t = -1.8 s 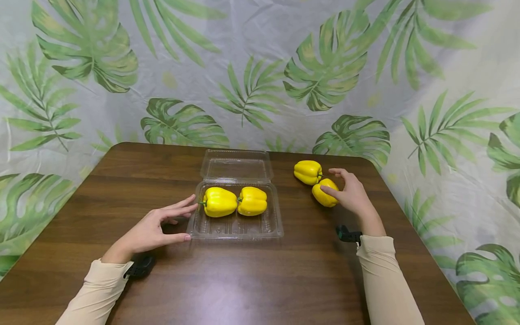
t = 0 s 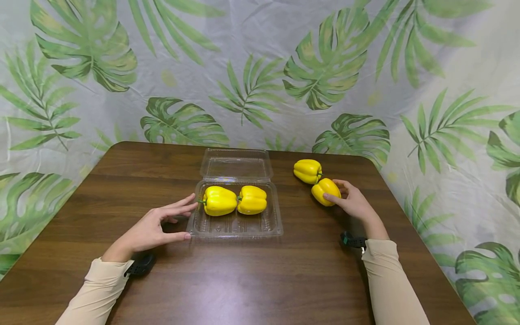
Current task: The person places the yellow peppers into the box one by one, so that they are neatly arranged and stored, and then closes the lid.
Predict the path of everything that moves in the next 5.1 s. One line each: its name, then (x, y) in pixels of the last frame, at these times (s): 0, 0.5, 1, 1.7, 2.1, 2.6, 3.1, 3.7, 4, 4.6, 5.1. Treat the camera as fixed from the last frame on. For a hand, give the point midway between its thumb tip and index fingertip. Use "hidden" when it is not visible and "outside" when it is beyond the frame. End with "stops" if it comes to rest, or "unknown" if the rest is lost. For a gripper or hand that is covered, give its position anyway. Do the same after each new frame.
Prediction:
yellow bell pepper: (326, 191) (327, 189) (320, 182) (309, 183) (302, 186) (290, 189) (273, 193) (253, 200) (246, 204) (238, 211) (231, 215)
right hand: (332, 187) (331, 184) (324, 177) (314, 178) (308, 181) (294, 186) (276, 191) (257, 198) (248, 201) (239, 207) (233, 210)

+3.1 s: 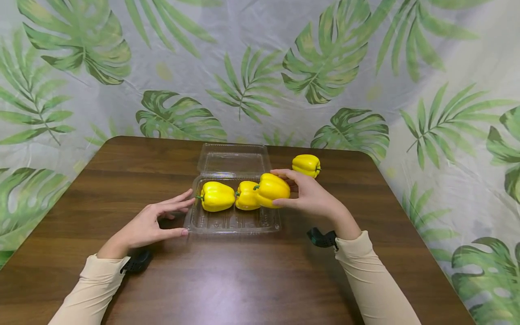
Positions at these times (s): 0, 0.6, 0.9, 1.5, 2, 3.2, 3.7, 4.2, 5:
yellow bell pepper: (272, 190) (254, 197) (246, 201) (237, 208) (230, 211) (221, 213) stops
right hand: (275, 188) (256, 194) (246, 198) (237, 203) (231, 207) (222, 210) (220, 211) (221, 208) (221, 212)

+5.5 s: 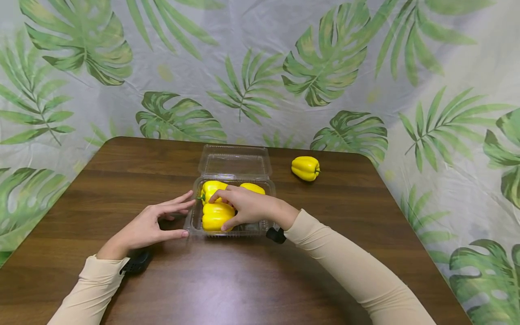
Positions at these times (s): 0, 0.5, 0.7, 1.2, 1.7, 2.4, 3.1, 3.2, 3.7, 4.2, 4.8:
right hand: (221, 215) (221, 215) (223, 213) (233, 202) (256, 179) (284, 163) (300, 162) (301, 162) (305, 165) stops

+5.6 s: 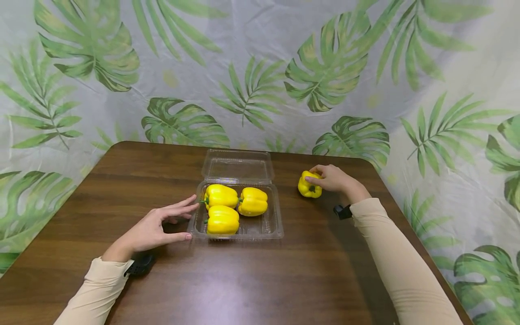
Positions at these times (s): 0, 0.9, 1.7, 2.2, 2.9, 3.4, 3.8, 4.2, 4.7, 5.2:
yellow bell pepper: (310, 184) (308, 187) (307, 186) (305, 186) (302, 185) (298, 185) (299, 185) (300, 183) (304, 183) (298, 186)
right hand: (311, 175) (321, 172) (315, 180) (310, 182) (306, 183) (303, 182) (303, 180) (305, 178) (308, 178) (302, 181)

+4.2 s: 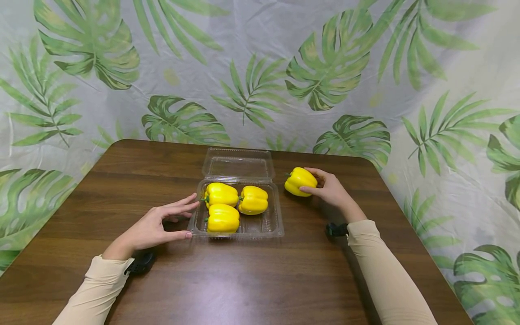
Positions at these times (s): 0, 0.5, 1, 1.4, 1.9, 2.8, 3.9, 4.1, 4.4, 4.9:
yellow bell pepper: (301, 182) (304, 182) (298, 185) (291, 189) (283, 195) (268, 208) (260, 216) stops
right hand: (305, 177) (309, 177) (303, 180) (296, 186) (287, 193) (271, 206) (262, 212) stops

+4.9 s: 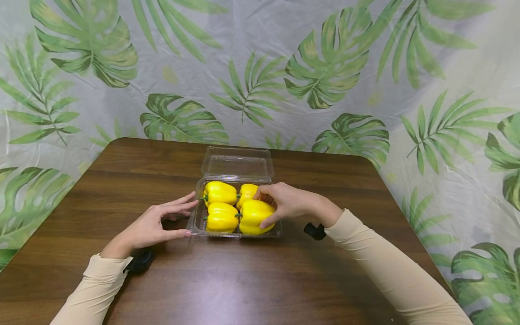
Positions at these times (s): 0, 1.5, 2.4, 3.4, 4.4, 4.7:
right hand: (260, 214) (253, 211) (254, 214) (263, 195) (277, 177) (277, 178)

